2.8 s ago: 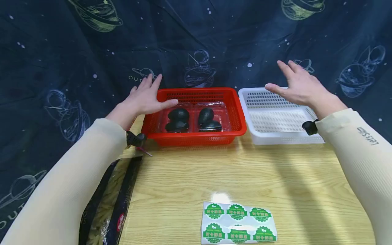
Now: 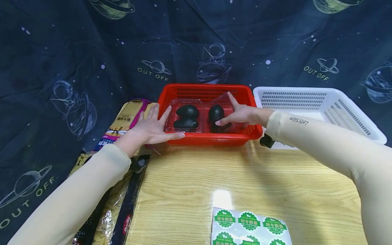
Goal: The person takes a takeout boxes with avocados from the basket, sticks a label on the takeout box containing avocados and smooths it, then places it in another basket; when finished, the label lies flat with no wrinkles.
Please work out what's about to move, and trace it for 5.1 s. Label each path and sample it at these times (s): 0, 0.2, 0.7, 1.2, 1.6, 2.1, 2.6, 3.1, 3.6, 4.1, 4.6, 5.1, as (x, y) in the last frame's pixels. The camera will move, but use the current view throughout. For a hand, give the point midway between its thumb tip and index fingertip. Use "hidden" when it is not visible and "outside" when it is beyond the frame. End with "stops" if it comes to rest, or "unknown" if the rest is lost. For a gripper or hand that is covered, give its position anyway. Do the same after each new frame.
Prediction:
clear plastic box of avocados: (224, 116) (224, 115) (238, 95) (265, 132) (261, 183) (253, 174) (254, 175) stops
right hand: (217, 108) (214, 107) (234, 87) (273, 124) (268, 174) (256, 169) (257, 170) (257, 169) (258, 168) (261, 151) (257, 155) (259, 157)

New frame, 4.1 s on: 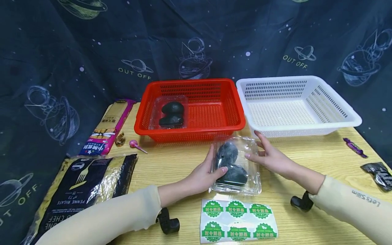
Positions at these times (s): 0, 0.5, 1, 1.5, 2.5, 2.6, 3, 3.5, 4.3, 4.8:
clear plastic box of avocados: (235, 167) (234, 167) (234, 168) (228, 164) (230, 162) (231, 161) (227, 155) stops
white sheet of green labels: (237, 222) (237, 222) (237, 222) (237, 222) (237, 222) (237, 222) (237, 222) (237, 224) (244, 185) (244, 187)
round green label: (213, 209) (213, 209) (213, 209) (213, 209) (213, 209) (213, 209) (213, 209) (212, 218) (218, 174) (221, 172)
left hand: (214, 154) (209, 153) (208, 157) (200, 145) (198, 149) (197, 152) (194, 195) (205, 204) (221, 182) (225, 185)
right hand: (244, 142) (241, 146) (242, 149) (244, 150) (248, 143) (256, 146) (263, 195) (255, 202) (248, 159) (218, 178)

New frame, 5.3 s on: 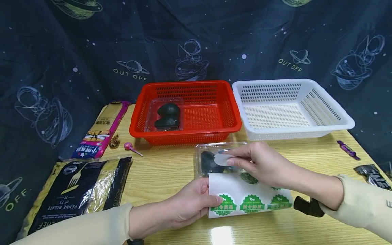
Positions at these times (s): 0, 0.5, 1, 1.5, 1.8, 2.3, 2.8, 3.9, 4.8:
clear plastic box of avocados: (219, 160) (219, 160) (219, 160) (219, 160) (219, 160) (228, 162) (226, 162) hidden (226, 162)
white sheet of green labels: (247, 194) (250, 224) (243, 224) stops
round green label: (223, 159) (240, 148) (235, 146) (238, 152) (237, 150) (233, 152) (227, 155) (224, 159) hidden
left hand: (222, 194) (220, 215) (199, 199) (188, 161) (200, 156) (203, 157) (203, 159) unknown
right hand: (219, 162) (235, 149) (226, 145) (231, 142) (231, 144) (230, 148) (224, 152) (219, 158) (212, 164)

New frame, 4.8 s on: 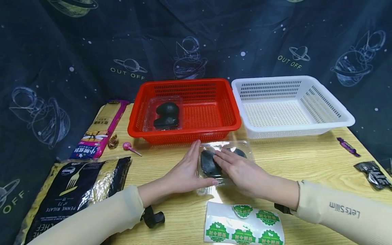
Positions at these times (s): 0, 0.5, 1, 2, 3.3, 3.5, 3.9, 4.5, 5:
right hand: (212, 163) (209, 174) (221, 172) (215, 169) (217, 177) (222, 177) (230, 173) (208, 173) (219, 169)

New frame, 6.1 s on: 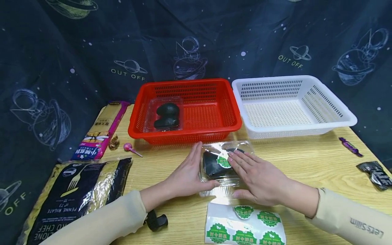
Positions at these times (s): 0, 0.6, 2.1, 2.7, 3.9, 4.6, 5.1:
clear plastic box of avocados: hidden hidden (229, 162) (226, 165) (238, 165) stops
round green label: hidden hidden (226, 157) (225, 160) (235, 159) stops
right hand: (224, 176) (217, 177) (240, 144) (238, 150) (240, 149) stops

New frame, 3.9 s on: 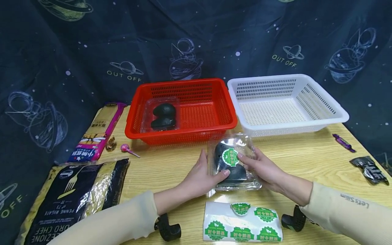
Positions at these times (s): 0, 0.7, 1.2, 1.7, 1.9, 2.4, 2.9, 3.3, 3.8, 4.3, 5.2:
clear plastic box of avocados: (234, 163) (235, 164) (236, 164) (246, 169) (261, 169) (317, 131) (285, 91) (263, 103) (258, 106) (258, 110) (258, 112)
round green label: (231, 157) (231, 157) (232, 157) (242, 163) (258, 162) (316, 121) (280, 84) (257, 97) (253, 103) stops
left hand: (211, 157) (245, 111) (243, 112) unknown
right hand: (237, 147) (238, 147) (238, 147) (252, 147) (266, 146) (323, 110) (289, 71) (260, 86) (257, 96) (255, 103) (246, 87)

